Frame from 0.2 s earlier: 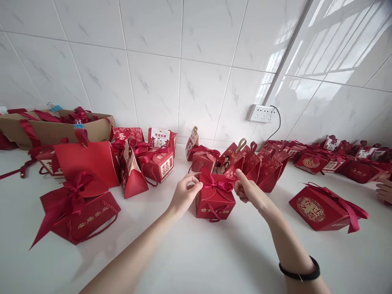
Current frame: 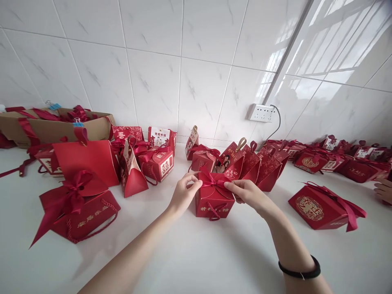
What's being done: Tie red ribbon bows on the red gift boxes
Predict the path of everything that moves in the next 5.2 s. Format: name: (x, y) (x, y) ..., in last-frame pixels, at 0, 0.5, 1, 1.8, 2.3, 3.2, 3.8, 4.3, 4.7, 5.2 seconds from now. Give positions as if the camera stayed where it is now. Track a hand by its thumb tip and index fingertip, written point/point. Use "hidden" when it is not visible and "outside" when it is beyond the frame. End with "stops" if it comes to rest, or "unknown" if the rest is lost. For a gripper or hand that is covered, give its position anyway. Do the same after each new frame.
red gift box with ribbon bow and gold lettering: (214, 197) (210, 196) (208, 195) (207, 194) (215, 202) (218, 209) (217, 214) (221, 211) stops
left hand: (202, 180)/(199, 187) (198, 178)/(197, 186) (200, 176)/(203, 178) (197, 175)/(193, 182) (200, 178)/(197, 179) (205, 179)/(203, 184) (199, 177)/(198, 182) (184, 170)/(193, 179) (208, 183)/(211, 179) (219, 224)/(216, 176)
right hand: (225, 181)/(239, 195) (224, 184)/(234, 193) (226, 182)/(235, 189) (227, 170)/(229, 187) (221, 175)/(221, 179) (222, 176)/(216, 170) (233, 168)/(220, 171) (233, 175)/(231, 171) (232, 179)/(223, 178) (233, 185)/(222, 179)

